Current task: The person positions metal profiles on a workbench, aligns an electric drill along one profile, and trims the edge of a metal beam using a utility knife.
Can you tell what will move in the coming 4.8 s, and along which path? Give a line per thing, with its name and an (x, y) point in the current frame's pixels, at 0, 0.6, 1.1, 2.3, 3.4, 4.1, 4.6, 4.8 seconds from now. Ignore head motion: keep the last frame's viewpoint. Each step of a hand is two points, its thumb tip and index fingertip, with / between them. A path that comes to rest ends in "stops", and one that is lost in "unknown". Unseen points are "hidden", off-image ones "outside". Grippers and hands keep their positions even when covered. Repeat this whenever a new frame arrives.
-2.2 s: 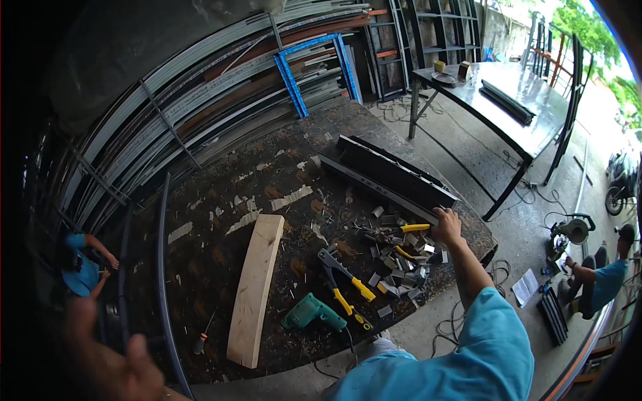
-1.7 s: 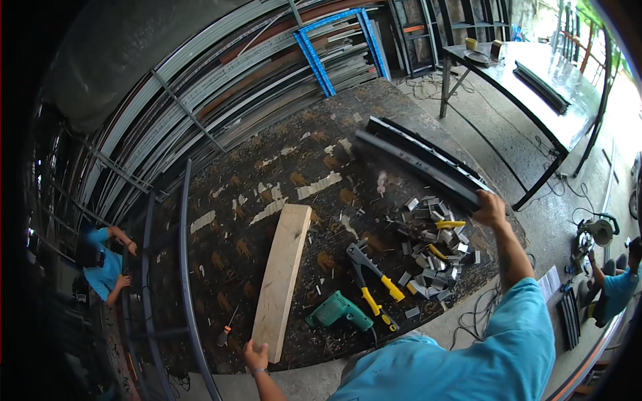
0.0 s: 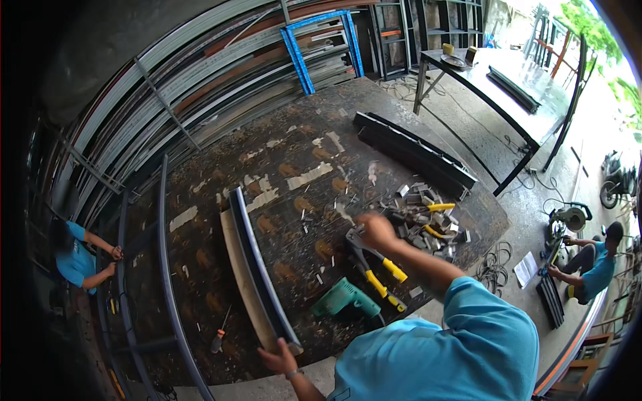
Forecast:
dark metal profile: (414, 147) (409, 152) (342, 129) (274, 247) (263, 263) (250, 245) (255, 252) (252, 258)
green electric drill: (343, 298) (343, 298) (343, 298) (331, 293) (348, 287) stops
left hand: (283, 339)/(260, 349) (305, 387)/(294, 400) (260, 356)/(239, 365) (245, 288)/(252, 300) (251, 301)/(252, 300) (227, 288)/(221, 287) (236, 290)/(234, 291) (230, 286)/(234, 289)
right hand: (356, 242)/(356, 235) (457, 171)/(458, 169) (424, 155)/(424, 151) (320, 303)/(319, 289) (352, 309)/(360, 277) (353, 307)/(369, 282) stops

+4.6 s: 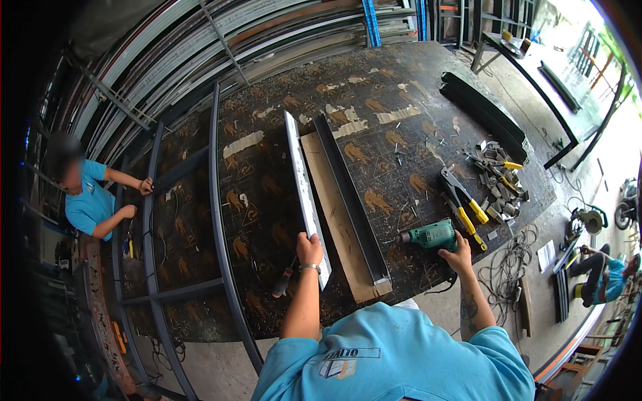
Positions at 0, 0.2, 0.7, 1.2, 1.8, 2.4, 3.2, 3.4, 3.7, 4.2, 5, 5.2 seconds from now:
dark metal profile: (306, 198) (303, 204) (319, 203) (328, 204) stops
green electric drill: (434, 236) (434, 235) (435, 235) (434, 235) (435, 234) (435, 234) (435, 234) (433, 233) (433, 236) (473, 276) (402, 300) (402, 301)
left hand: (315, 234)/(309, 235) (314, 228)/(312, 233) (330, 240)/(327, 249) (346, 244)/(333, 240) (347, 248)/(328, 240) (346, 253)/(332, 245) (348, 254)/(332, 244) (354, 254)/(333, 246) (357, 252)/(329, 237) (364, 265)/(371, 243) (367, 267)/(366, 263) (371, 270)/(368, 265)
right hand: (441, 253)/(456, 230) (441, 252)/(457, 229) (442, 253)/(457, 230) (442, 252)/(457, 230) (377, 266)/(383, 253) (377, 265)/(383, 250) (393, 258)/(396, 243) (445, 245)/(453, 220) (442, 258)/(447, 231) (474, 309)/(461, 283) (401, 326)/(416, 284) (401, 326)/(415, 285)

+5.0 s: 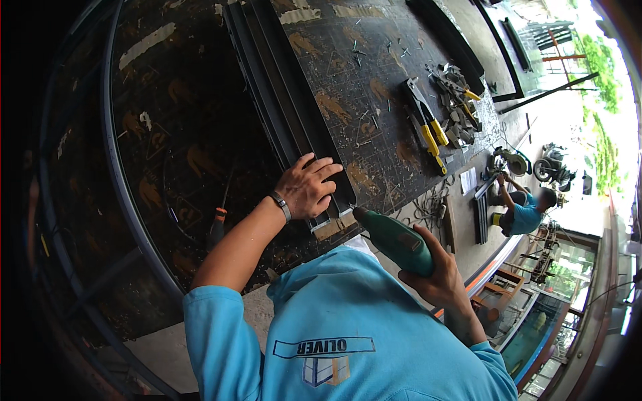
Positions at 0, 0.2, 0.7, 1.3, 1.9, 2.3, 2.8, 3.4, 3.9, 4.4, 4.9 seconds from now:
dark metal profile: (304, 105) (302, 102) (307, 108) (311, 114) (311, 116) (312, 120) stops
dark metal profile: (271, 115) (269, 113) (275, 120) (280, 127) (280, 130) (282, 133) stops
green electric drill: (397, 244) (396, 244) (397, 241) (399, 238) (395, 238) (389, 237) (382, 242) (399, 234) (392, 238) (387, 239) (380, 243)
left hand: (329, 197)/(327, 192) (333, 200)/(328, 193) (337, 209)/(331, 191) (339, 210)/(335, 191) (338, 210)/(335, 191) (340, 211)/(335, 194) (340, 207)/(335, 194) (341, 198)/(337, 191) stops
right hand: (404, 277)/(417, 225) (404, 277)/(415, 226) (406, 276)/(414, 224) (409, 270)/(415, 218) (408, 271)/(410, 220) (404, 263)/(396, 217) (409, 273)/(390, 224) (420, 267)/(410, 214) (411, 272)/(406, 218) (408, 266)/(397, 219) (410, 271)/(387, 223)

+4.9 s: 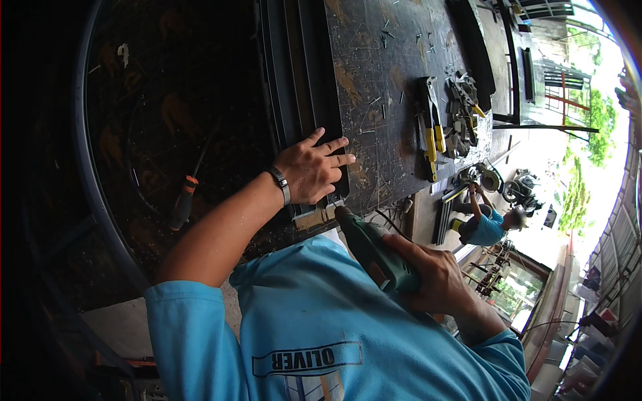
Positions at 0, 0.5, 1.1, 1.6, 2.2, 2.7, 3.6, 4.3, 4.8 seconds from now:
green electric drill: (376, 253) (388, 251) (367, 257) (368, 253) (364, 254) (362, 255) (358, 260) (354, 266) (342, 268)
right hand: (401, 288)/(391, 235) (406, 285)/(406, 232) (389, 291)/(385, 239) (384, 286)/(381, 236) (384, 287)/(379, 241) (381, 292)/(379, 239) (368, 287)/(376, 248) (377, 303)/(364, 251) (368, 303)/(349, 258)

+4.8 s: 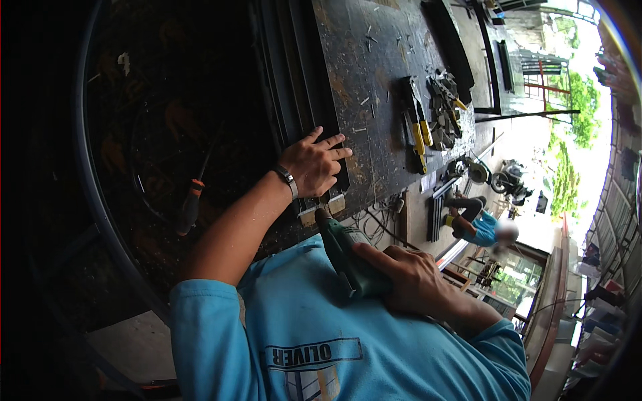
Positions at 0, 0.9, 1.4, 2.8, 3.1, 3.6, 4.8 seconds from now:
dark metal profile: (318, 92) (319, 92) (319, 97) (310, 84) (295, 72) (284, 67) (290, 78)
dark metal profile: (282, 100) (286, 102) (285, 106) (273, 71) (266, 62) (246, 71) (243, 86)
green electric drill: (353, 257) (358, 250) (354, 253) (407, 158) (373, 129) (374, 121) (374, 121)
yellow-handled flat file: (418, 149) (418, 149) (418, 149) (418, 149) (418, 149) (407, 137) (306, 243)
left hand: (333, 176)/(324, 176) (337, 178)/(330, 174) (334, 176)/(327, 175) (298, 165)/(279, 137) (302, 142)/(258, 113) (294, 143)/(263, 119) (272, 138)/(241, 134)
right hand: (382, 288)/(360, 244) (383, 282)/(374, 231) (385, 289)/(363, 243) (399, 184)/(401, 162) (368, 147)/(359, 136) (391, 151)/(397, 139) (311, 264)/(297, 266)

